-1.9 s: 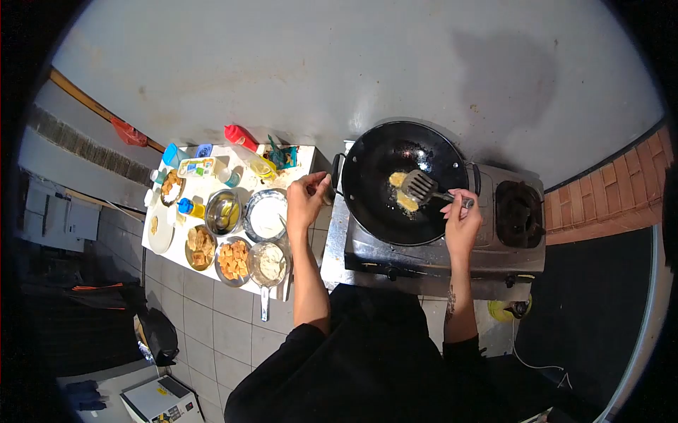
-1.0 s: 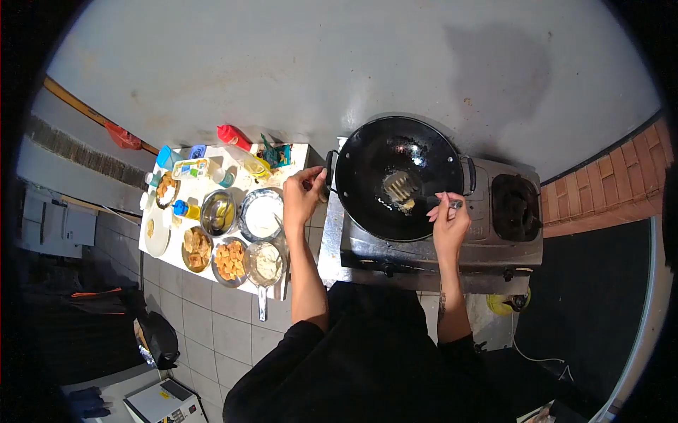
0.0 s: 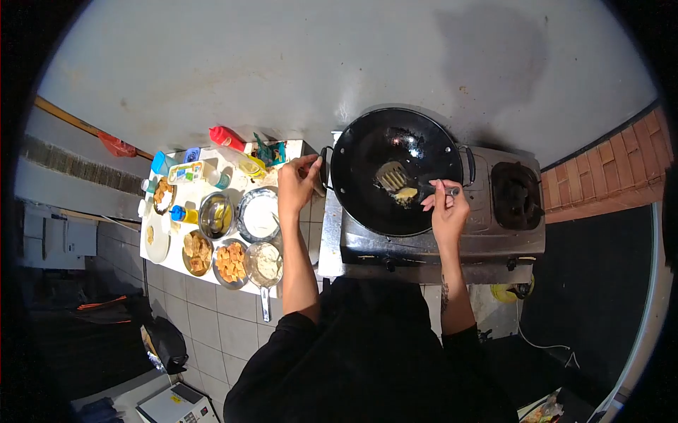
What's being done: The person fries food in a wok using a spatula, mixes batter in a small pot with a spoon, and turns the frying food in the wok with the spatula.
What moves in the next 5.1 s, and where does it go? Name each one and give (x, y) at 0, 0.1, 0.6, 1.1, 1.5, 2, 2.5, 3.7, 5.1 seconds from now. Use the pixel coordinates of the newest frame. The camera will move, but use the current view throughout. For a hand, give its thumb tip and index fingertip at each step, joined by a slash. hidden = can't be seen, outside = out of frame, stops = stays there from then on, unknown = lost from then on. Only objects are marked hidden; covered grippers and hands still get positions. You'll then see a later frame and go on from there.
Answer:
slotted metal spatula: (414, 185) (415, 183) (415, 191) (414, 192) (428, 195) (426, 202) (425, 201) (423, 186) (418, 191)
left hand: (321, 160)/(315, 157) (320, 160)/(313, 157) (323, 169)/(318, 169) stops
right hand: (439, 183)/(436, 184) (445, 183)/(441, 182) (438, 190)/(435, 191) (440, 192)/(437, 190) (458, 197)/(453, 196) (447, 199)/(446, 200) (447, 193)/(446, 196) (445, 187)/(442, 186) (444, 186)/(440, 186)

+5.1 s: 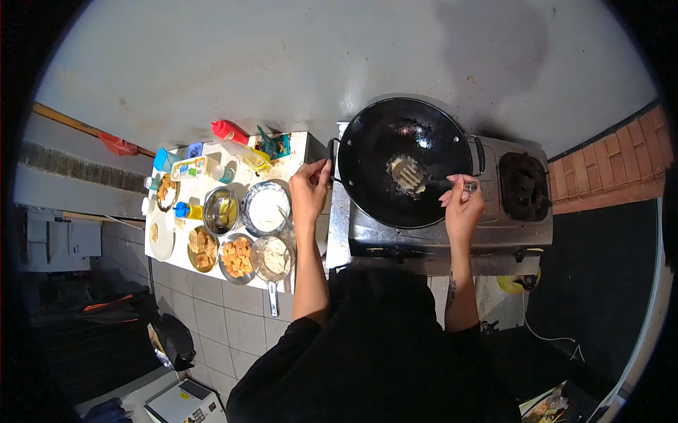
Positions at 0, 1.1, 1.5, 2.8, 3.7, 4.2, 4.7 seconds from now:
right hand: (455, 177)/(450, 177) (453, 182)/(451, 182) (455, 179)/(450, 180) (461, 186)/(457, 186) stops

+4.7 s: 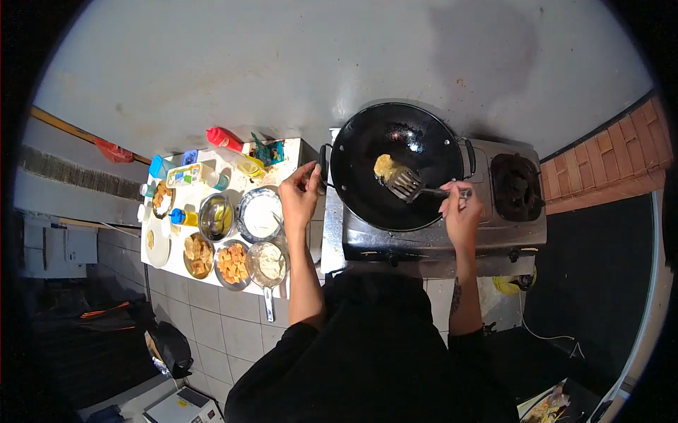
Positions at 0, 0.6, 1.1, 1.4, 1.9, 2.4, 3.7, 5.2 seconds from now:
slotted metal spatula: (426, 190) (429, 172) (408, 171) (410, 169) (413, 165) (417, 193) (409, 175) (415, 175)
round battered fritter: (383, 165) (383, 165) (365, 175) (361, 172) (382, 167) stops
oblong battered fritter: (396, 174) (390, 188) (390, 188) (390, 188) (390, 188) (388, 187) (402, 171) (401, 166)
right hand: (456, 186)/(452, 187) (446, 168)/(445, 168) (433, 162)/(430, 163) (437, 163)/(434, 163) (436, 159)/(434, 160) (440, 179)/(439, 185) (419, 164)/(422, 170) (443, 168)/(438, 169)

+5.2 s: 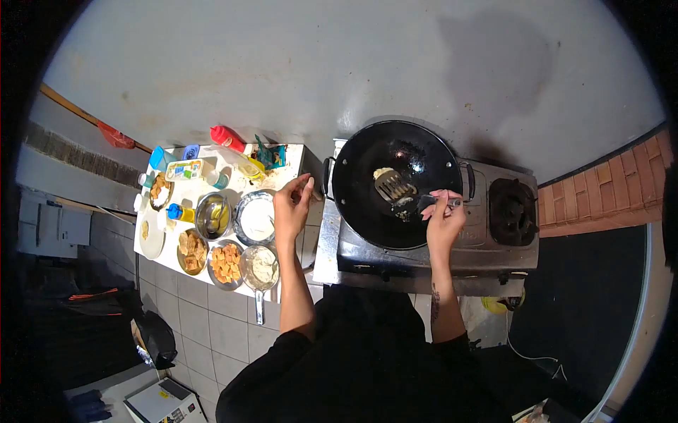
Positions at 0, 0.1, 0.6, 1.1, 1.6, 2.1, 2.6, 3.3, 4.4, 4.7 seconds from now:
slotted metal spatula: (415, 198) (416, 197) (440, 197) (429, 206) (451, 214) (428, 211) (426, 215) (424, 212) (433, 195) (424, 197)
oblong battered fritter: (404, 190) (406, 190) (421, 185) (409, 190) (397, 206) (397, 206) (397, 206) (397, 206) (399, 191) (400, 191)
left hand: (312, 182)/(308, 176) (316, 182)/(312, 176) (318, 198)/(314, 190) (321, 190)/(313, 187) stops
right hand: (443, 193)/(438, 193) (441, 194)/(437, 194) (463, 197)/(460, 193) (450, 205)/(449, 204) (470, 201)/(471, 205) (436, 189)/(444, 197) (435, 187)/(443, 195) (436, 194)/(442, 206) (451, 189)/(448, 189) (449, 190)/(444, 192)

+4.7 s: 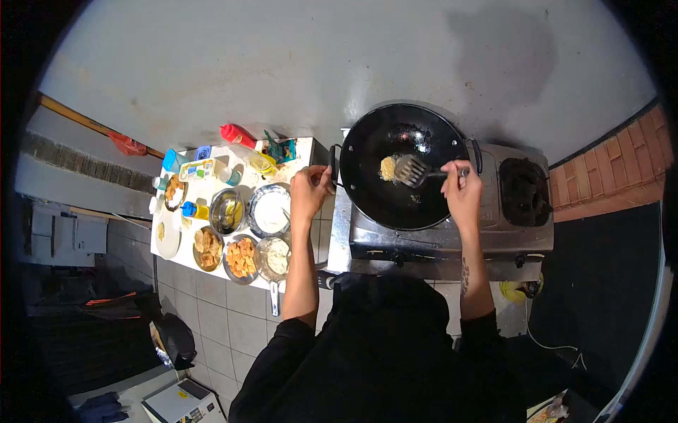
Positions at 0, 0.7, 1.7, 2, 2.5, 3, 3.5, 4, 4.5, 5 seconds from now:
slotted metal spatula: (429, 173) (432, 190) (435, 190) (443, 187) (440, 191) (448, 187) (444, 187) (442, 185) (443, 188) (430, 214)
oblong battered fritter: (404, 167) (406, 176) (410, 181) (418, 179) (410, 177) (423, 175) (421, 175) (420, 172) (420, 172) (416, 188)
right hand: (453, 165)/(450, 167) (458, 187)/(454, 188) (458, 186)/(455, 186) (467, 182)/(463, 183) (482, 187)/(475, 189) (470, 192)/(468, 190) (460, 199)/(460, 197) (455, 208)/(454, 203) (456, 219)/(455, 212) (445, 266)/(433, 252)

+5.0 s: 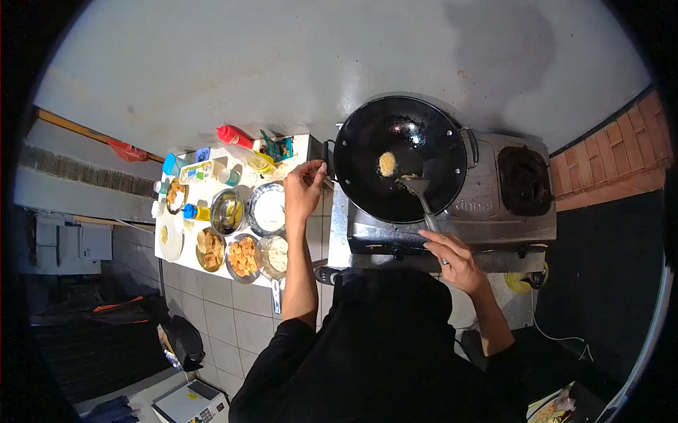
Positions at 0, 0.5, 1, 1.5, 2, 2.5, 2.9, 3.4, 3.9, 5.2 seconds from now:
slotted metal spatula: (425, 206) (440, 205) (455, 185) (445, 187) (428, 190) (413, 178) (423, 191) (426, 188) (430, 181) (421, 176)
oblong battered fritter: (409, 180) (413, 184) (422, 172) (410, 169) (402, 181) (388, 174) (398, 182) (402, 178) (409, 177) (398, 167)
right hand: (442, 258)/(429, 244) (453, 245)/(448, 238) (476, 211)/(472, 206) (493, 189)/(486, 190) (459, 177)/(453, 185) (437, 161)/(431, 173) (451, 174)/(452, 190) (444, 168)/(449, 195) (447, 156)/(453, 183) (432, 158)/(443, 182)

